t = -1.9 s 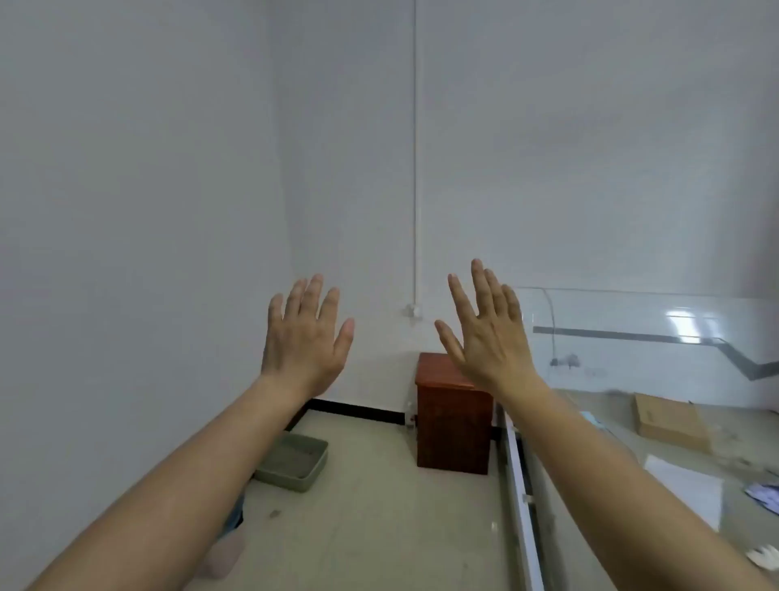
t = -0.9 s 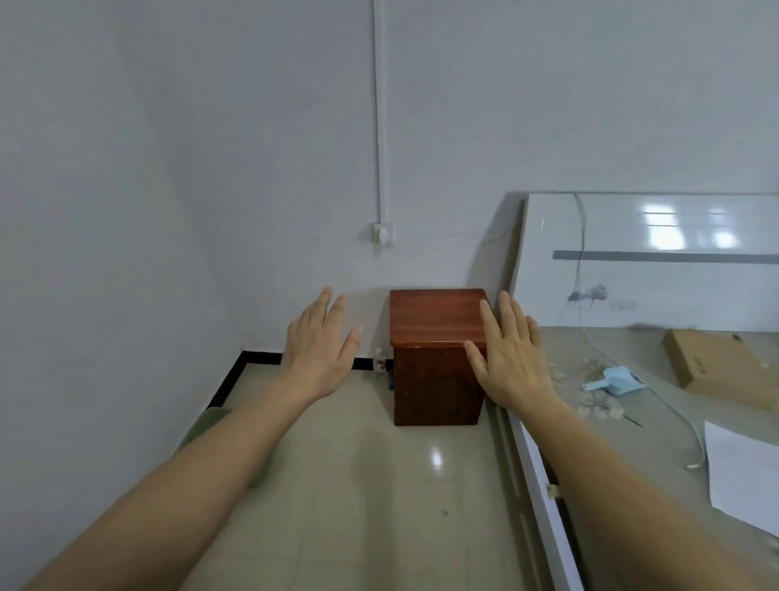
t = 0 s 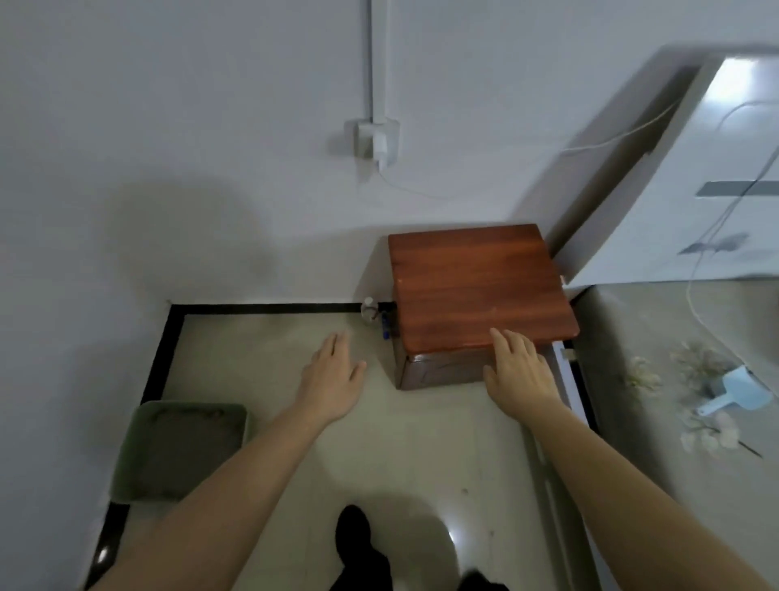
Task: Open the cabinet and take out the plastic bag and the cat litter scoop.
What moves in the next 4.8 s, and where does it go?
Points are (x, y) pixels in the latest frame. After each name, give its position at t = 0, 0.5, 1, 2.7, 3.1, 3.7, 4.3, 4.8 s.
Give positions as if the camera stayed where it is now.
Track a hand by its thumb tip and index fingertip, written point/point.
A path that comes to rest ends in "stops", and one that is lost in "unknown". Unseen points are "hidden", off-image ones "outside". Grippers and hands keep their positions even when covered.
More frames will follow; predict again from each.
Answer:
red-brown wooden cabinet door: (448, 375) (448, 375) (448, 375) (556, 403) (539, 390) stops
translucent plastic bag with red print: hidden hidden hidden (423, 348) (423, 348) (423, 348) (427, 375) (441, 398)
white slotted litter scoop: hidden hidden hidden (436, 332) (436, 332) (436, 332) (443, 354) (448, 373)
left hand: (360, 360)/(341, 332) (393, 386)/(384, 367) (405, 388)/(406, 366) unknown
right hand: (487, 365)/(497, 328) (439, 405)/(447, 383) (452, 381)/(456, 362) (539, 446)/(544, 413) (463, 394)/(473, 378) (426, 358)/(435, 343) (437, 382)/(438, 380) (451, 402)/(452, 402)

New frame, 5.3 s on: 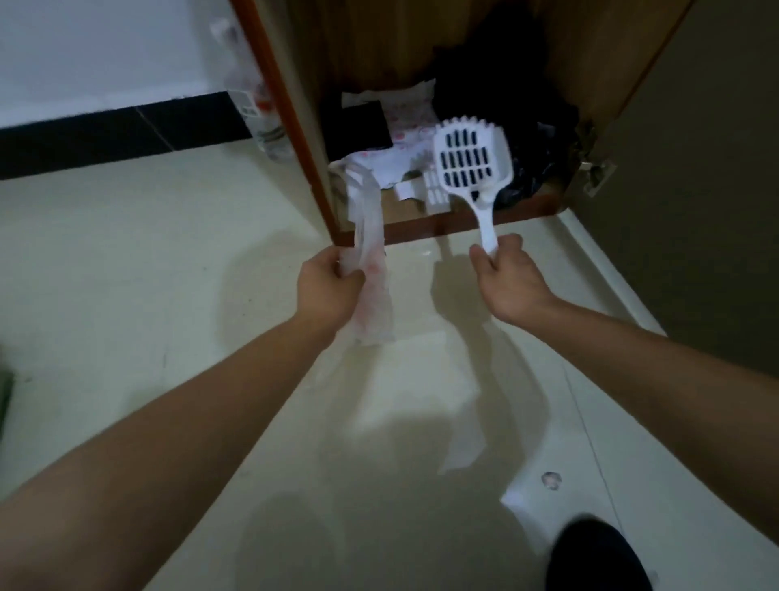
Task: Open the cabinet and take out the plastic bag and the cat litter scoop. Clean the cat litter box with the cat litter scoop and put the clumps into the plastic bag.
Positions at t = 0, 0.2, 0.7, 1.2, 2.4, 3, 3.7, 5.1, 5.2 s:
red-brown wooden cabinet door: (694, 195) (694, 195) (694, 195) (694, 195) (694, 195) (749, 251) (503, 114) hidden hidden
translucent plastic bag with red print: (369, 274) (306, 319) outside outside hidden hidden hidden outside outside
white slotted litter scoop: (475, 174) (396, 231) (25, 446) outside hidden hidden hidden outside outside
left hand: (355, 273)/(360, 259) (289, 313)/(292, 302) outside outside (161, 51)/(130, 3) (367, 16)/(360, 11) outside outside outside
right hand: (474, 244)/(490, 252) (407, 308)/(426, 317) (101, 492)/(139, 469) outside (503, 39)/(521, 3) outside outside outside outside

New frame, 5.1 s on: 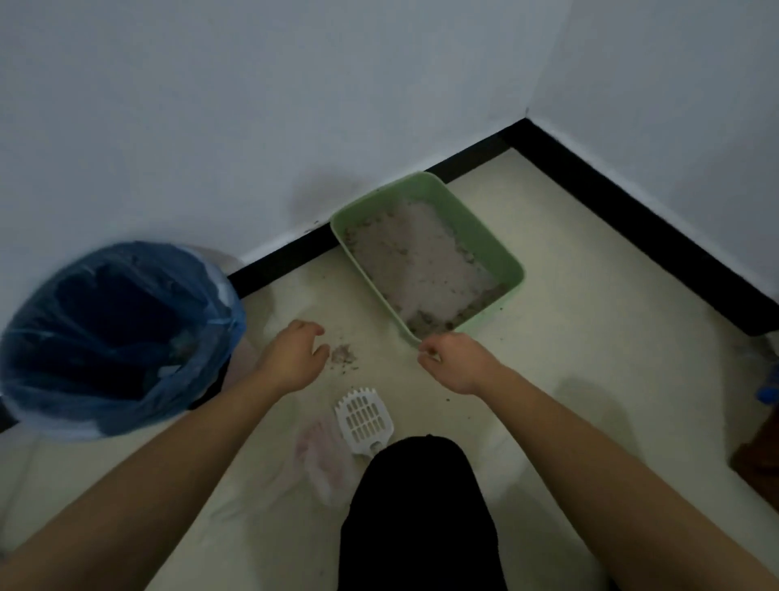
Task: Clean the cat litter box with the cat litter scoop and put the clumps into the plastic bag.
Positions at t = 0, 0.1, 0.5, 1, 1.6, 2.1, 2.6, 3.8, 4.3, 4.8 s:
translucent plastic bag with red print: (319, 457) (319, 457) (319, 457) (318, 404) (342, 395) (343, 397) (366, 391) (358, 371) (357, 372) (351, 371)
white slotted litter scoop: (365, 423) (365, 423) (365, 423) (417, 396) (437, 411) stops
left hand: (327, 345)/(320, 330) (319, 354)/(313, 341) (314, 412)/(283, 389) (304, 377)/(299, 378) (344, 425)/(356, 418) (345, 433)/(346, 436) (336, 412)/(330, 409) (321, 355)/(313, 334) (353, 407)/(318, 348) (346, 399)/(311, 355)
right hand: (419, 352)/(422, 349) (408, 358)/(411, 359) (350, 431)/(356, 416) (399, 410)/(402, 401) (383, 391)/(381, 384) (362, 375)/(367, 352) (403, 358)/(401, 355) (391, 367)/(397, 359) (380, 377)/(366, 334) (377, 375)/(367, 343)

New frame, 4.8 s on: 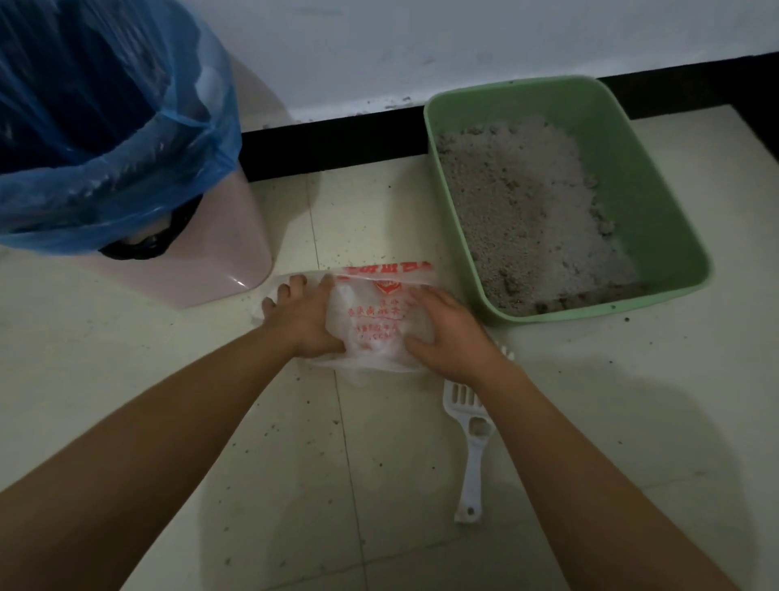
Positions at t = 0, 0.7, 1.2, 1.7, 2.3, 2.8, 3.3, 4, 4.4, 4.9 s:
translucent plastic bag with red print: (375, 317) (388, 301) (394, 306) (367, 295) stops
white slotted litter scoop: (472, 414) (472, 414) (478, 386) (478, 326) (602, 230) (609, 254) (550, 274) (529, 259) (541, 204) (568, 182)
left hand: (352, 349)/(332, 274) (347, 310)/(339, 266) (370, 302)/(360, 290) (449, 272)/(445, 275) (471, 227)/(458, 240) (464, 220)/(454, 229) (453, 222)/(446, 229) (458, 220)/(460, 233) (432, 215)/(423, 226) (468, 249)/(456, 245)
right hand: (407, 335)/(411, 285) (433, 398)/(505, 354) (444, 411)/(521, 362) (463, 373)/(494, 345) (600, 224)/(642, 227) (592, 255)/(631, 234) (546, 271)/(564, 285) (540, 264)/(556, 271) (565, 208)/(581, 234) (589, 196)/(602, 225)

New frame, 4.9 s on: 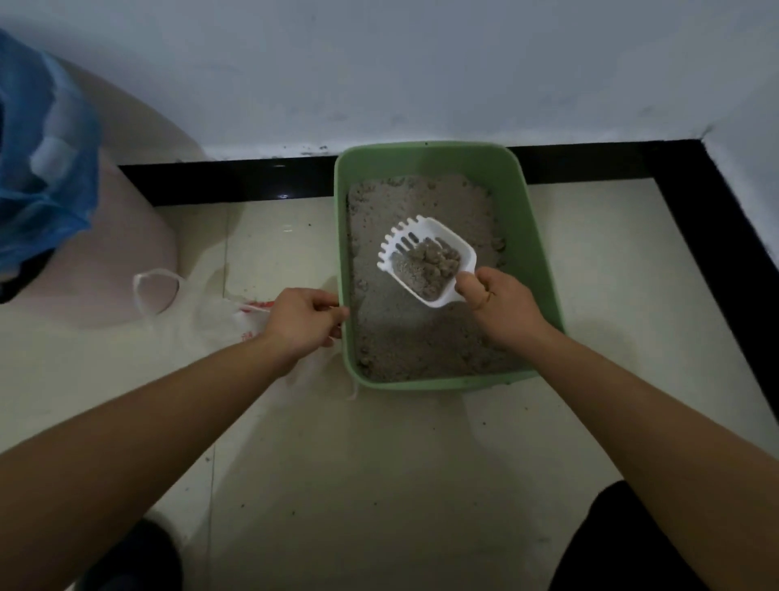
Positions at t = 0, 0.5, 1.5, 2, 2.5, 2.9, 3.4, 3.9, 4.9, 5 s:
translucent plastic bag with red print: (243, 329) (243, 329) (245, 349) (221, 354) (236, 322) stops
white slotted litter scoop: (430, 263) (419, 262) (279, 288) (261, 331) (376, 212) (451, 262) (521, 257) (500, 233) (515, 317) (505, 276)
left hand: (343, 310)/(338, 302) (345, 310)/(341, 301) (160, 317)/(170, 296) (149, 302)/(152, 282) (218, 265)/(197, 254) (346, 263)/(335, 276) (343, 294)/(321, 252) (341, 289)/(322, 254) stops
right hand: (458, 275)/(468, 302) (447, 272)/(460, 301) (288, 298)/(320, 307) (290, 336)/(297, 309) (378, 231)/(419, 221) (466, 263)/(481, 279) (550, 267)/(559, 251) (540, 249)/(546, 239) (531, 304)/(556, 297) (526, 276)/(548, 265)

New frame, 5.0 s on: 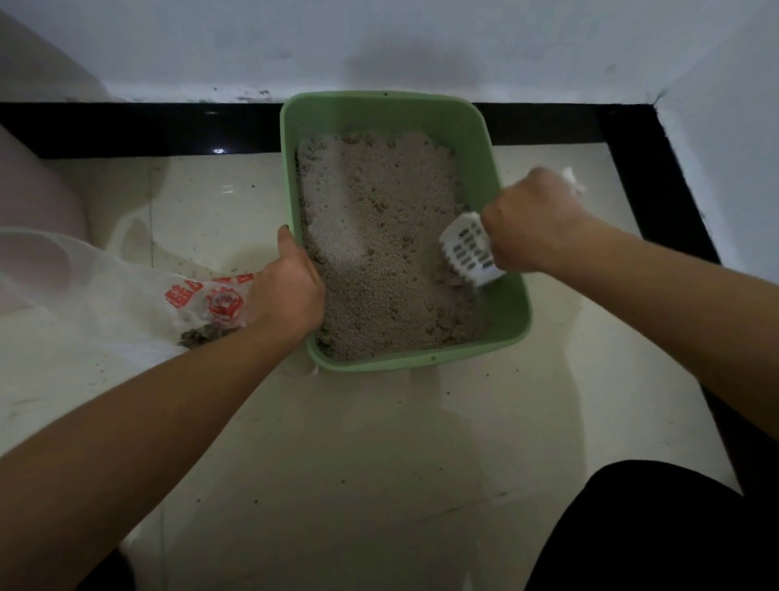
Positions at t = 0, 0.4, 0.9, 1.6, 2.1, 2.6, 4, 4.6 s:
translucent plastic bag with red print: (170, 311) (170, 311) (170, 311) (170, 311) (170, 311) (170, 311) (170, 311) (131, 384)
white slotted litter scoop: (472, 247) (483, 258) (478, 298) (383, 322) (402, 252) (411, 240) (354, 208) (208, 299)
left hand: (299, 260)/(276, 227) (301, 259)/(278, 226) (298, 251)/(277, 226) (300, 242)/(295, 232) (297, 243)/(285, 227) (296, 243)/(299, 240) (175, 264)/(180, 248) (121, 327)/(120, 335)
right hand: (494, 247)/(517, 235) (497, 253)/(516, 241) (481, 278)/(509, 278) (398, 322)/(391, 313) (429, 273)/(425, 254) (442, 266)/(438, 244) (388, 235)/(382, 215) (280, 291)/(233, 260)

